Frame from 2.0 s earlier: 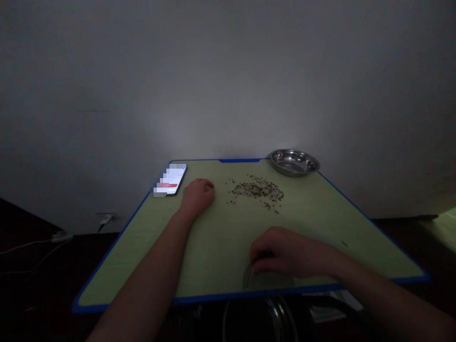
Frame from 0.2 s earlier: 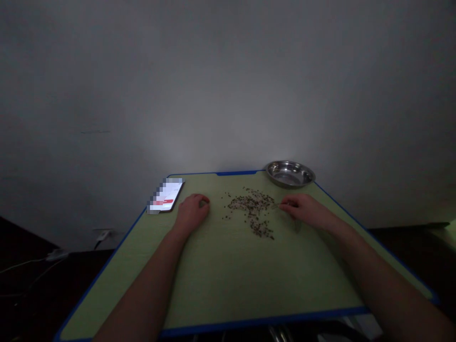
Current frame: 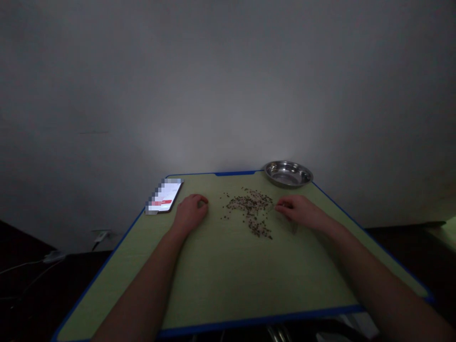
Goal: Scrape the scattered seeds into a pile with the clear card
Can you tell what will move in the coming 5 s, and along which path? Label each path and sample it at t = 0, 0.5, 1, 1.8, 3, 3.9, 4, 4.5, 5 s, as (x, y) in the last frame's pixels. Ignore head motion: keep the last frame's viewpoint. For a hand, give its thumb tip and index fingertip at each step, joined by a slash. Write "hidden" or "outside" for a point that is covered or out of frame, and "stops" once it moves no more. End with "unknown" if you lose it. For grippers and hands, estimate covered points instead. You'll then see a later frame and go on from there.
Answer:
clear semicircular plastic card: (285, 215) (283, 206) (283, 213) (279, 232) (296, 231) (292, 250) (295, 253) (276, 250) (265, 218)
right hand: (276, 206)/(278, 213) (277, 194)/(279, 202) (283, 211)/(273, 208) (296, 239)/(277, 234) (295, 223)/(289, 219) (291, 242)/(284, 243) (292, 244)/(287, 247) (270, 238)/(265, 239) (268, 214)/(264, 215)

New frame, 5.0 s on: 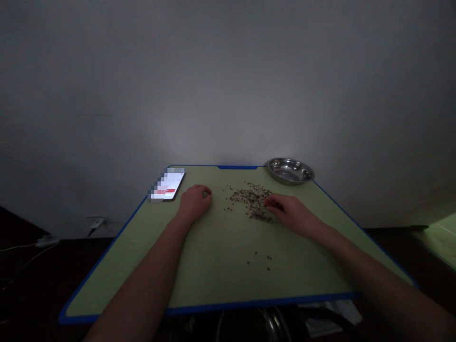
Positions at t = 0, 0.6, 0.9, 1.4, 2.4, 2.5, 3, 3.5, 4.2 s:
clear semicircular plastic card: (266, 211) (257, 208) (258, 206) (227, 201) (244, 190) (243, 191) (246, 189) (227, 185) (234, 219)
pile of mixed seeds: (253, 201) (246, 198) (243, 198) (256, 193) (252, 206) (252, 207) (251, 205) (255, 197) (255, 197)
left hand: (208, 195)/(211, 193) (208, 195)/(211, 195) (208, 196)/(211, 195) (207, 197)/(210, 195) (208, 197)/(211, 196) (208, 197)/(211, 196) (208, 197)/(211, 196) (204, 195)/(208, 191) (200, 191)/(203, 187)
right hand: (270, 207)/(266, 208) (257, 205)/(254, 206) (255, 202)/(254, 203) (229, 195)/(226, 195) (240, 184)/(238, 184) (240, 184)/(237, 183) (243, 182)/(242, 180) (222, 180)/(222, 181) (231, 214)/(227, 215)

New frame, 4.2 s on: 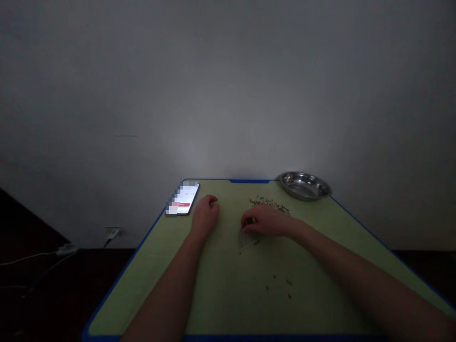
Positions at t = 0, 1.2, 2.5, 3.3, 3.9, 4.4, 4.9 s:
clear semicircular plastic card: (249, 235) (289, 241) (291, 229) (287, 254) (233, 314) (279, 287) (313, 253)
right hand: (245, 230)/(242, 230) (283, 233)/(285, 238) (286, 226)/(289, 231) (280, 246)/(284, 251) (245, 309)/(241, 317) (292, 292)/(287, 308) (311, 247)/(302, 244)

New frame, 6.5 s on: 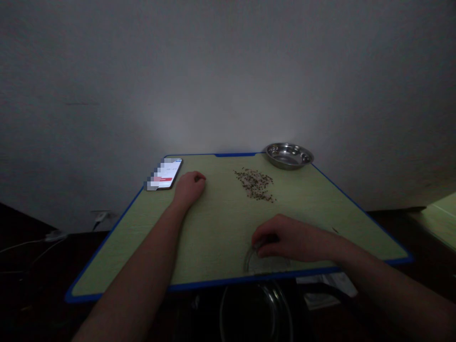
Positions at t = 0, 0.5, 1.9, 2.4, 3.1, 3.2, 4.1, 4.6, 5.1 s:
clear semicircular plastic card: (267, 261) (267, 263) (258, 170) (255, 171) (254, 186) (253, 187) (249, 204) (247, 214) (247, 220)
pile of mixed seeds: (256, 184) (256, 184) (256, 184) (252, 184) (250, 188) (250, 189) (245, 198) (244, 207) (244, 212)
right hand: (259, 256)/(252, 254) (260, 261)/(254, 261) (257, 165)/(255, 166) (257, 169)/(252, 169) (255, 184)/(250, 188) (254, 186)/(250, 189) (253, 199)/(253, 202) (252, 209)/(252, 211) (250, 216)/(250, 217)

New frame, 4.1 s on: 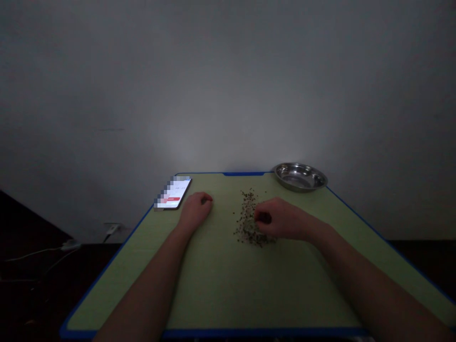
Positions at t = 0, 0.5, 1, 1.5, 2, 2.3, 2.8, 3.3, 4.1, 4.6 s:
clear semicircular plastic card: (258, 231) (255, 242) (255, 250) (254, 257) (260, 249) (277, 226) (311, 241) (267, 233) (252, 211) (228, 205)
pile of mixed seeds: (253, 226) (252, 237) (252, 244) (252, 249) (253, 242) (253, 242) (253, 242) (252, 241) (254, 237) (258, 239)
right hand: (262, 224)/(262, 228) (261, 237)/(261, 240) (259, 246)/(259, 248) (258, 254)/(257, 255) (262, 242)/(260, 243) (272, 221)/(275, 224) (303, 237)/(305, 241) (263, 228)/(263, 230) (248, 210)/(250, 213) (226, 198)/(231, 199)

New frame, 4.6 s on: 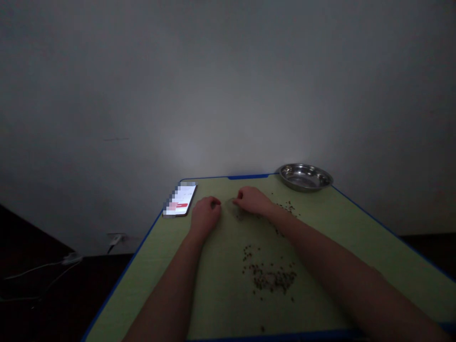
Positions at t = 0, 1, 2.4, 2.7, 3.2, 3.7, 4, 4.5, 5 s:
clear semicircular plastic card: (236, 208) (260, 172) (243, 210) (260, 207) (239, 212) (266, 210) (265, 180) (266, 197) (286, 191)
pile of mixed seeds: (270, 241) (273, 236) (273, 236) (275, 235) (274, 238) (276, 234) (276, 234) (275, 233) (273, 233)
right hand: (234, 202)/(238, 203) (259, 173)/(258, 176) (251, 208)/(242, 214) (269, 206)/(259, 212) (247, 211)/(238, 217) (273, 205)/(263, 208) (270, 180)/(263, 179) (272, 197)/(262, 198) (290, 193)/(285, 193)

